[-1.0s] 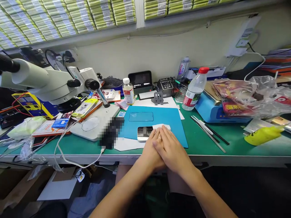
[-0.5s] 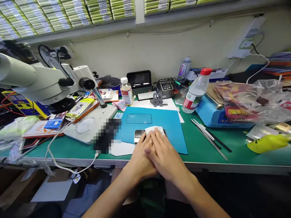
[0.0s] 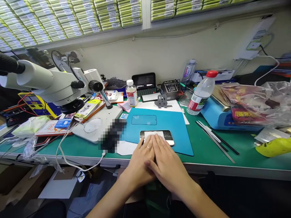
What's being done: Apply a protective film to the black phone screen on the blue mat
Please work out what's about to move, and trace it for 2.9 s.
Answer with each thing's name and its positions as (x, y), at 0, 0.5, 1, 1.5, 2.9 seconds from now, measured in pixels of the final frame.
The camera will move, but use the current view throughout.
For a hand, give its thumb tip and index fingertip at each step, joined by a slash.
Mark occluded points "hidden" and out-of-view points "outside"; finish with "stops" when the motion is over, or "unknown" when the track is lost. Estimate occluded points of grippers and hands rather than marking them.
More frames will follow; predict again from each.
white cleaning cloth: (154, 135) (143, 128) (149, 134) (164, 134) (157, 130)
left hand: (158, 160)/(160, 137) (148, 153)/(151, 135) (152, 157)/(154, 138) (174, 156)/(170, 135) (138, 96)/(127, 93)
right hand: (143, 155)/(149, 134) (133, 148)/(141, 132) (137, 155)/(143, 135) (158, 154)/(160, 133) (152, 148)/(153, 133)

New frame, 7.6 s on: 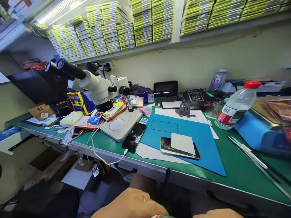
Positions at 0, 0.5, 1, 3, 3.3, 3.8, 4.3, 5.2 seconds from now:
white cleaning cloth: (182, 144) (182, 144) (182, 144) (187, 141) (191, 142) (192, 143) (192, 147) (176, 154)

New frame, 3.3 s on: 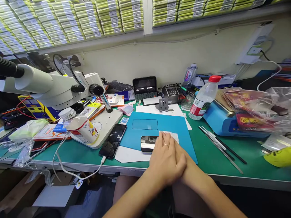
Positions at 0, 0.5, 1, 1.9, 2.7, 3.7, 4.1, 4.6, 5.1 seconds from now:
white cleaning cloth: (169, 136) (170, 136) (170, 140) (158, 148) (178, 129) stops
clear screen protector film: (145, 124) (145, 124) (145, 124) (147, 123) (163, 141) (161, 144) (162, 142) (159, 139) (160, 140)
left hand: (184, 158)/(172, 139) (185, 157)/(172, 138) (171, 148)/(166, 136) (140, 130)/(141, 118) (154, 152)/(156, 135) (151, 153)/(152, 135) (150, 140)/(152, 133) (159, 150)/(154, 126) (154, 150)/(152, 130)

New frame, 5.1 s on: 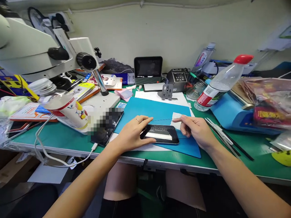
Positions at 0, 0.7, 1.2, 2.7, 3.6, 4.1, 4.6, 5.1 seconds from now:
white cleaning cloth: (178, 120) (178, 120) (178, 120) (178, 120) (178, 120) (179, 121) (175, 116) (143, 128)
clear screen protector film: (164, 130) (162, 133) (163, 134) (162, 134) (160, 133) stops
left hand: (155, 140)/(155, 118) (148, 140)/(148, 121) (149, 141)/(150, 124) (148, 141)/(149, 124) (147, 141)/(147, 118) (147, 141)/(146, 122) (149, 144)/(147, 120) (147, 139)/(148, 124)
right hand: (180, 115)/(176, 126) (174, 144)/(170, 122) (175, 146)/(170, 124) (173, 144)/(170, 125) (175, 140)/(171, 124) (183, 125)/(180, 119) (177, 118)/(176, 122) (141, 130)/(142, 138)

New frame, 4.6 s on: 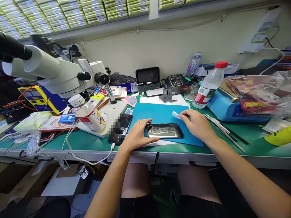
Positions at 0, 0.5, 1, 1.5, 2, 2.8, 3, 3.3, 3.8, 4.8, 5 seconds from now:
white cleaning cloth: (177, 115) (147, 128) (177, 126) (184, 124) (176, 127) (163, 124) (158, 123) (173, 125) (167, 125) (174, 124) (168, 127)
right hand: (179, 115)/(178, 119) (150, 128)/(151, 134) (177, 126)/(177, 132) (185, 121)/(185, 125) (179, 137)/(176, 132) (153, 142)/(156, 128) (148, 142)/(153, 128) (163, 138)/(166, 129) (151, 143)/(158, 127) (159, 141)/(163, 127) (154, 154)/(158, 133)

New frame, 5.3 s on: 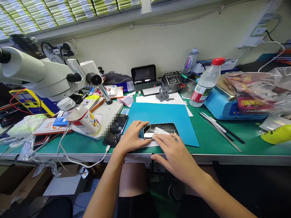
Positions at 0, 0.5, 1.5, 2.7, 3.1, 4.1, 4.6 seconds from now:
white cleaning cloth: (161, 132) (162, 130) (170, 132) (170, 125) (172, 125) (172, 121) (174, 122)
left hand: (150, 138)/(151, 123) (151, 147)/(149, 127) (159, 154)/(143, 128) (158, 153)/(143, 130) (159, 153)/(145, 130) (157, 150)/(145, 127) (157, 150)/(145, 128)
right hand: (151, 154)/(152, 137) (153, 150)/(153, 137) (164, 153)/(162, 140) (161, 139)/(161, 128) (163, 139)/(163, 128) (165, 138)/(163, 126) (163, 139)/(163, 126)

